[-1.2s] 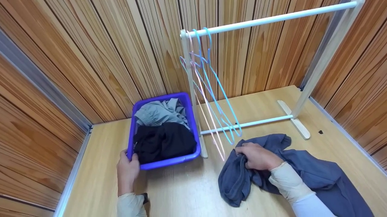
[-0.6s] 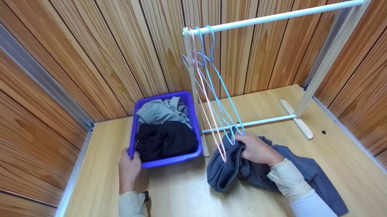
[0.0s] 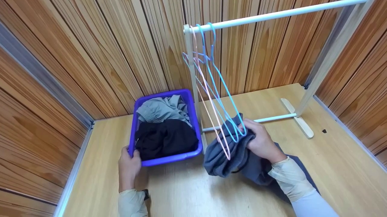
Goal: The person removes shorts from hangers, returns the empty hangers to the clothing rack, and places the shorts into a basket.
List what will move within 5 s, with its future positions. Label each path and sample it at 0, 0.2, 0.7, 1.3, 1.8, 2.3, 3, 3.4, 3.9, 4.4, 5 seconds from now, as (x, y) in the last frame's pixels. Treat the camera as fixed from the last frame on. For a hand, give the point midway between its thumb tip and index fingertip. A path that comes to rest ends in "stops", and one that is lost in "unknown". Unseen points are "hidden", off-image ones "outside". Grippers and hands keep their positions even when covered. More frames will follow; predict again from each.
dark blue-gray shorts: (245, 157) (247, 158) (258, 164) (266, 168) (263, 168) (258, 168) (255, 169) (254, 170) (251, 173) (226, 175) (179, 157)
right hand: (243, 135) (244, 135) (254, 142) (272, 145) (255, 146) (251, 160) (256, 163) (257, 164) (259, 163) (236, 171) (195, 153)

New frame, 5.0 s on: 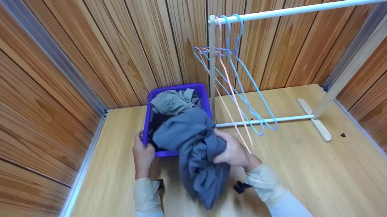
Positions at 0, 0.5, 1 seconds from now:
dark blue-gray shorts: (193, 149) (174, 110) (177, 112)
right hand: (210, 147) (191, 104) (186, 104)

